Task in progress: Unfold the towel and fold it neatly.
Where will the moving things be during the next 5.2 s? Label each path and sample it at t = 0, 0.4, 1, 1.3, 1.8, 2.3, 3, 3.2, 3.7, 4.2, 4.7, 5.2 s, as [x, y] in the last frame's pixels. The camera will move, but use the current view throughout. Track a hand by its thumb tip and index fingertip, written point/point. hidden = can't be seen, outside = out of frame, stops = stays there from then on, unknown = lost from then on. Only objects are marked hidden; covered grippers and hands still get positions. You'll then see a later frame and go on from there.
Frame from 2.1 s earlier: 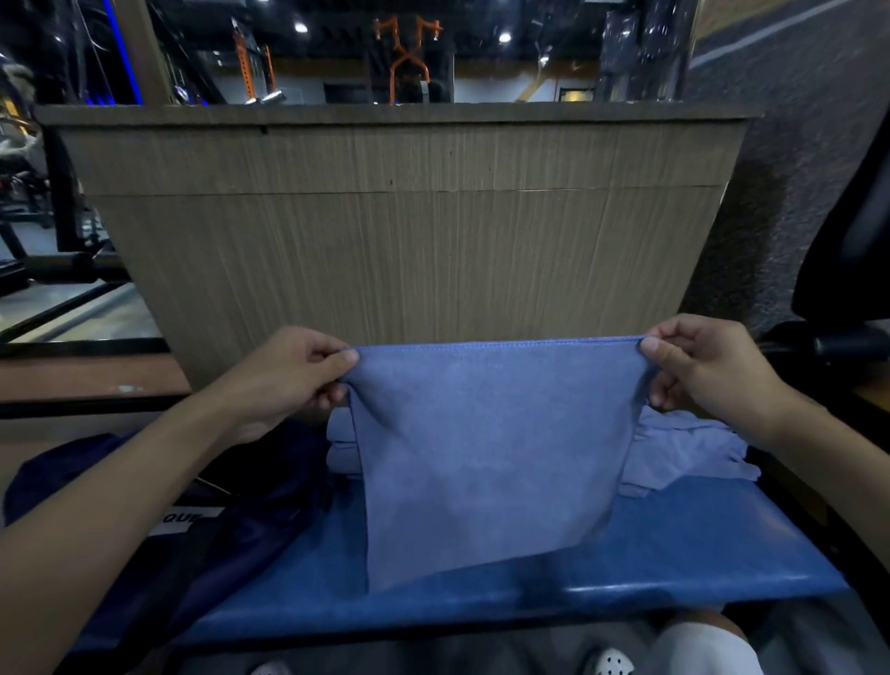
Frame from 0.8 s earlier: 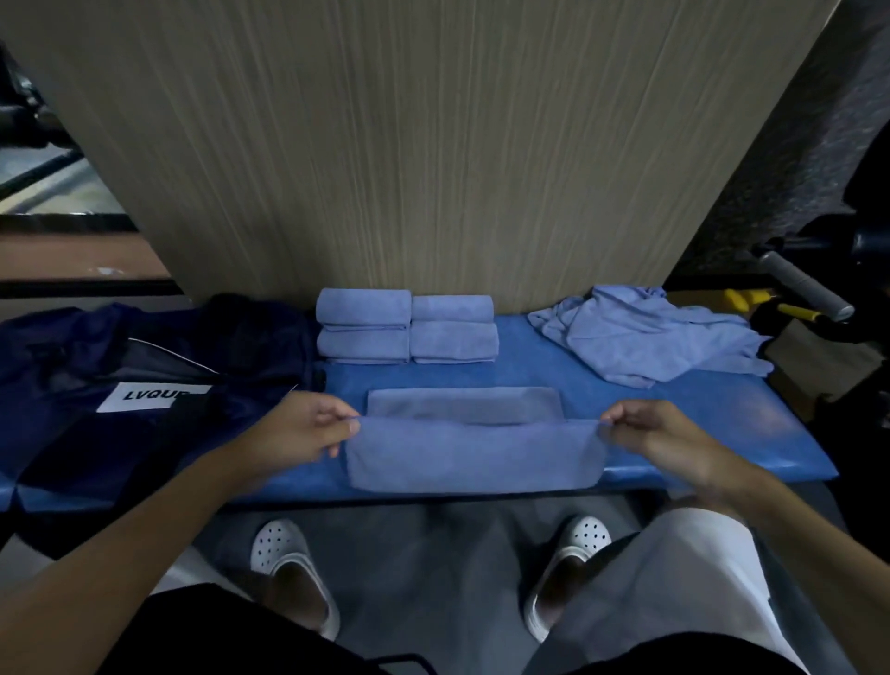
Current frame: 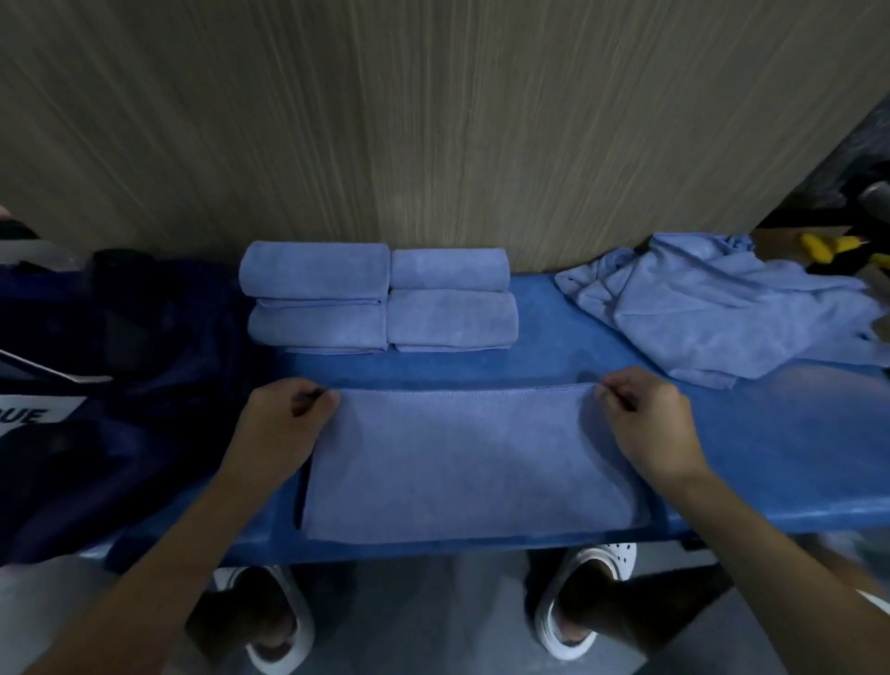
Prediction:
blue microfiber towel: [470, 462] [467, 461] [466, 459] [465, 458] [471, 462] [468, 461] [466, 458] [473, 455] [477, 457] [480, 462] [484, 486] [444, 491]
left hand: [329, 392]/[324, 411] [332, 380]/[326, 390] [407, 476]/[400, 411] [434, 472]/[430, 406] [368, 417]/[360, 387] [343, 407]/[344, 404] [364, 401]/[363, 374] [439, 460]/[440, 413] [424, 471]/[419, 412] [442, 473]/[448, 424] [467, 476]/[474, 419] [412, 444]/[400, 441]
right hand: [602, 388]/[601, 394] [602, 380]/[604, 378] [539, 450]/[536, 410] [500, 471]/[497, 419] [570, 402]/[568, 368] [581, 393]/[579, 386] [571, 377]/[576, 350] [512, 445]/[507, 403] [540, 427]/[537, 393] [542, 452]/[549, 440] [534, 458]/[537, 435] [477, 441]/[468, 414]

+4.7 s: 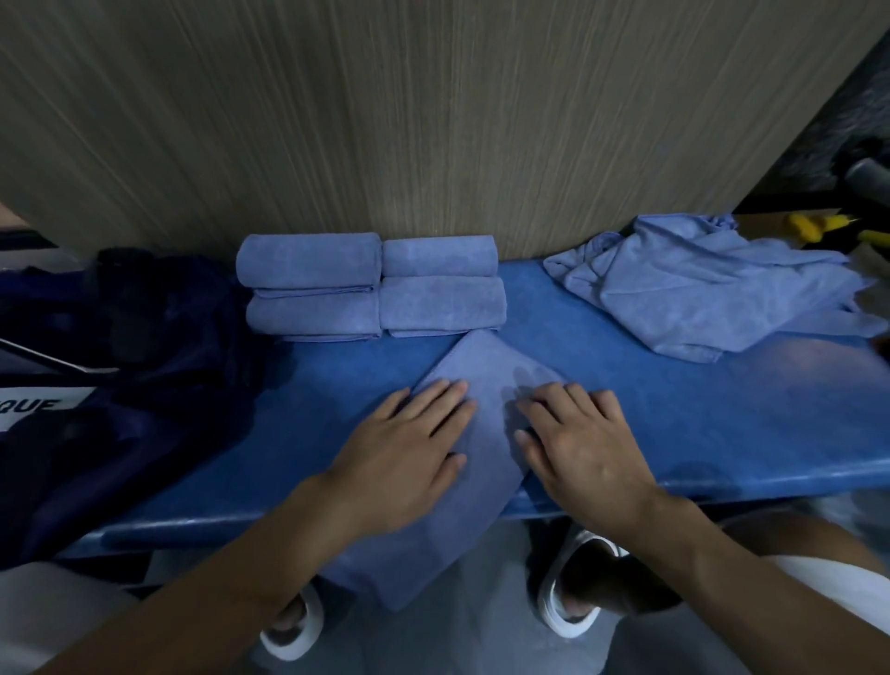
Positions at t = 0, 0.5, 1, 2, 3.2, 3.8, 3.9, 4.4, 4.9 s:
blue microfiber towel: [476, 459] [438, 465] [434, 452] [436, 441] [437, 459] [439, 455] [439, 455] [436, 425] [432, 441]
left hand: [459, 450]/[466, 397] [406, 420]/[395, 420] [384, 385]/[368, 383] [382, 384]/[389, 366] [385, 430]/[381, 420] [394, 424]/[386, 378] [401, 429]/[386, 386] [390, 380]/[386, 357] [400, 434]/[385, 405]
right hand: [523, 431]/[527, 411] [467, 416]/[460, 393] [469, 384]/[488, 376] [480, 377]/[484, 365] [487, 418]/[492, 408] [475, 416]/[480, 357] [475, 419]/[483, 385] [496, 381]/[495, 363] [472, 433]/[493, 407]

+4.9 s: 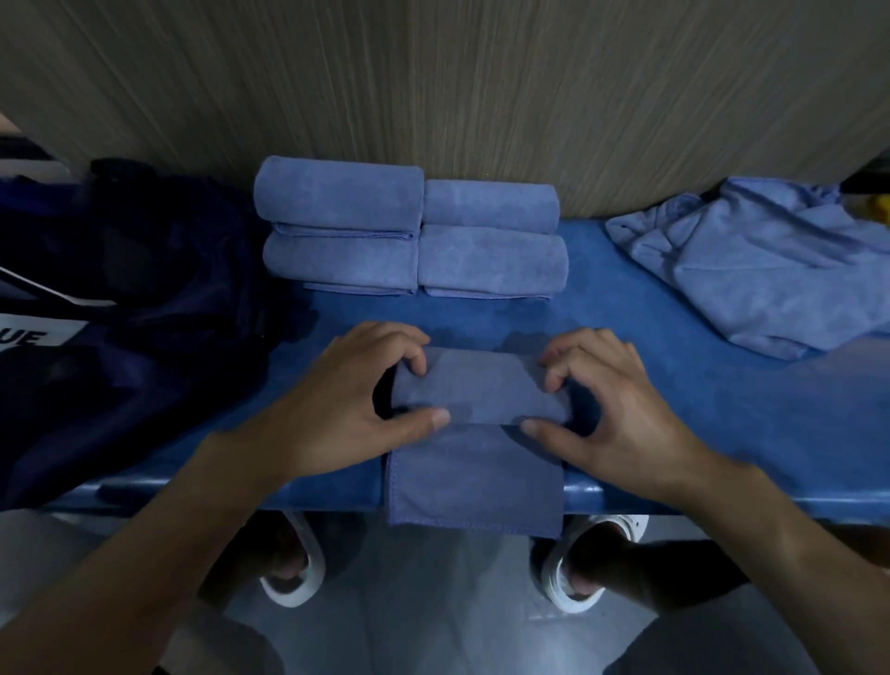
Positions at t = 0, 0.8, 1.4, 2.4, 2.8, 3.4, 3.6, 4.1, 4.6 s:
blue microfiber towel: [478, 425] [480, 395] [486, 380] [503, 366] [530, 160] [504, 196] stops
blue microfiber towel: [761, 267] [761, 267] [761, 267] [761, 267] [761, 267] [761, 267] [761, 267] [761, 267] [708, 285]
left hand: [442, 413]/[423, 375] [438, 388]/[437, 319] [427, 411]/[427, 383] [457, 410]/[465, 305] [482, 185]/[467, 119] [475, 207]/[453, 157] [470, 200]/[450, 165] [630, 168]/[609, 145] [710, 253]/[678, 246]
right hand: [524, 419]/[550, 391] [529, 393]/[533, 335] [539, 413]/[546, 374] [538, 378]/[566, 305] [576, 162]/[571, 161] [538, 199]/[540, 198] [532, 205]/[550, 170] [667, 203]/[663, 205] [827, 226]/[832, 233]

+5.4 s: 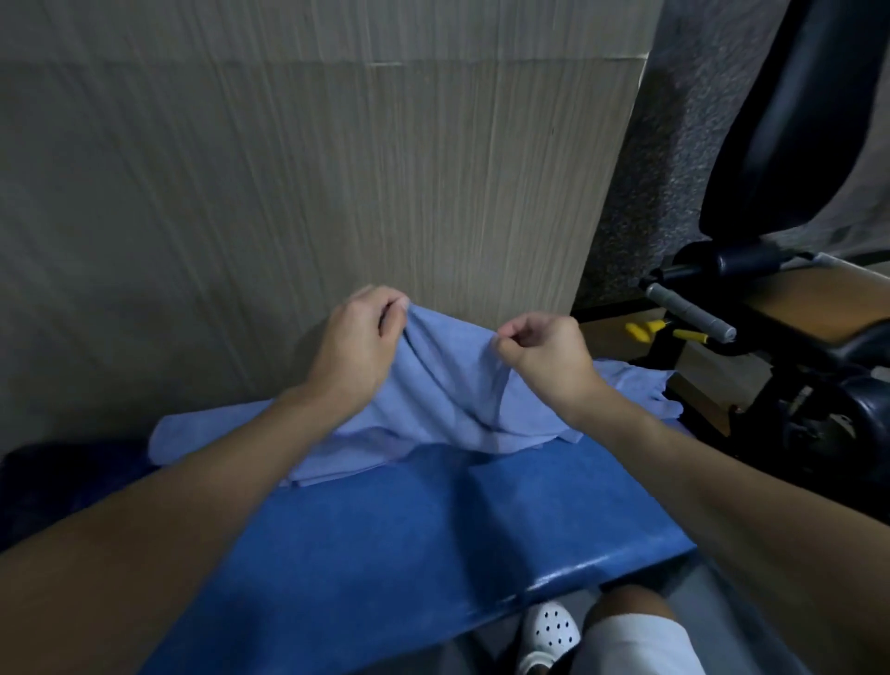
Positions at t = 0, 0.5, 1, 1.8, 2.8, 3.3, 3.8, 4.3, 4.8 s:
blue microfiber towel: [445, 390] [450, 491] [451, 517] [441, 522] [388, 537] [410, 542] [375, 492] [308, 451] [310, 474]
left hand: [394, 302]/[403, 311] [415, 470]/[414, 478] [341, 552]/[305, 571] [351, 589]/[318, 612] [263, 501]/[267, 515] [303, 559]/[279, 593] [194, 429]/[204, 450] [18, 310]/[44, 361] [51, 384]/[44, 354]
right hand: [498, 339]/[499, 343] [542, 459]/[539, 467] [544, 478]/[547, 494] [531, 510]/[524, 489] [475, 471]/[485, 482] [512, 534]/[521, 542] [501, 421]/[513, 442] [470, 323]/[469, 333] [450, 355]/[445, 339]

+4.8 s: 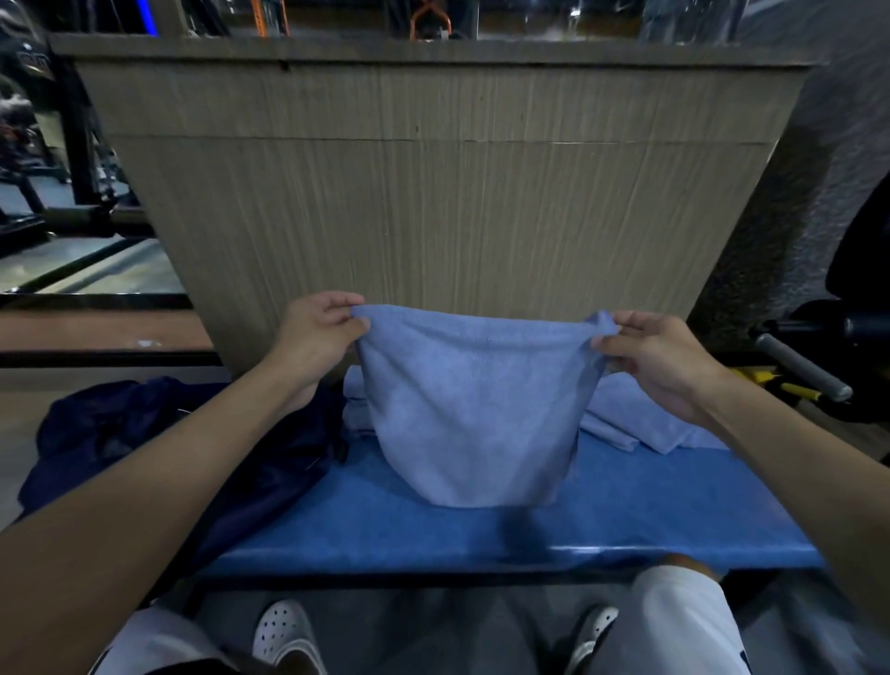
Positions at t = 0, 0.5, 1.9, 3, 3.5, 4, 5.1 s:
blue microfiber towel: [480, 406] [481, 398] [495, 424] [475, 493] [476, 505] stops
left hand: [364, 318]/[364, 301] [366, 312]/[360, 297] [361, 334]/[361, 335] [380, 481]/[379, 506] [411, 499]/[406, 511] [401, 449]/[392, 456] [399, 446]/[407, 447]
right hand: [590, 343]/[587, 333] [607, 327]/[603, 321] [625, 335]/[631, 350] [590, 509]/[599, 520] [557, 507]/[554, 514] [543, 448]/[551, 438] [542, 447]/[554, 461]

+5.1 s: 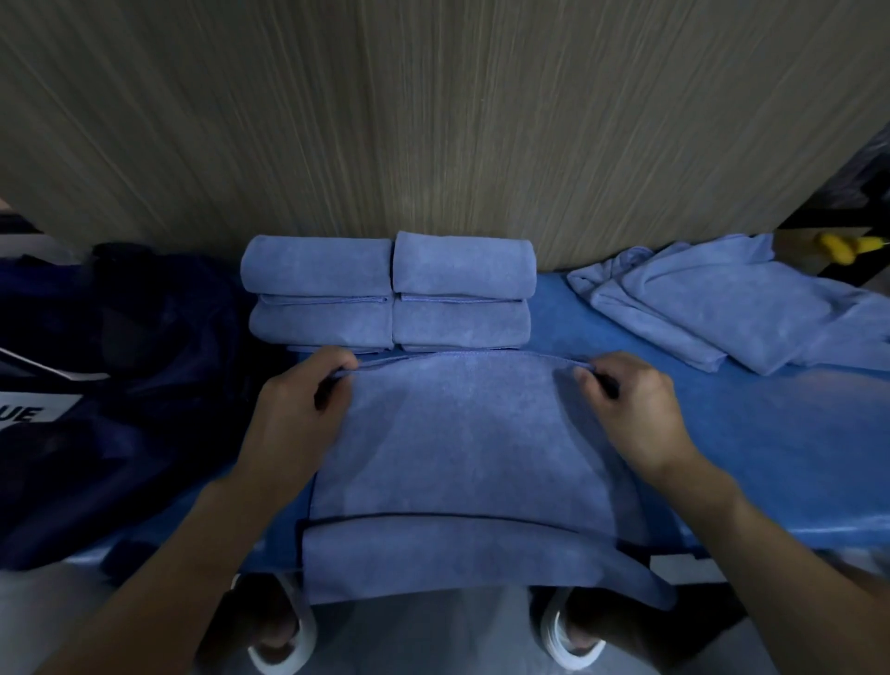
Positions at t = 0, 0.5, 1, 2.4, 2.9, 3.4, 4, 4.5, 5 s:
blue microfiber towel: [466, 470] [473, 468] [505, 431] [680, 371] [657, 400] [667, 365] [580, 368] [544, 497] [504, 578]
left hand: [345, 380]/[358, 383] [347, 370]/[351, 365] [279, 275]/[270, 266] unknown
right hand: [580, 370]/[598, 392] [599, 364]/[594, 367] [757, 283]/[750, 349] unknown

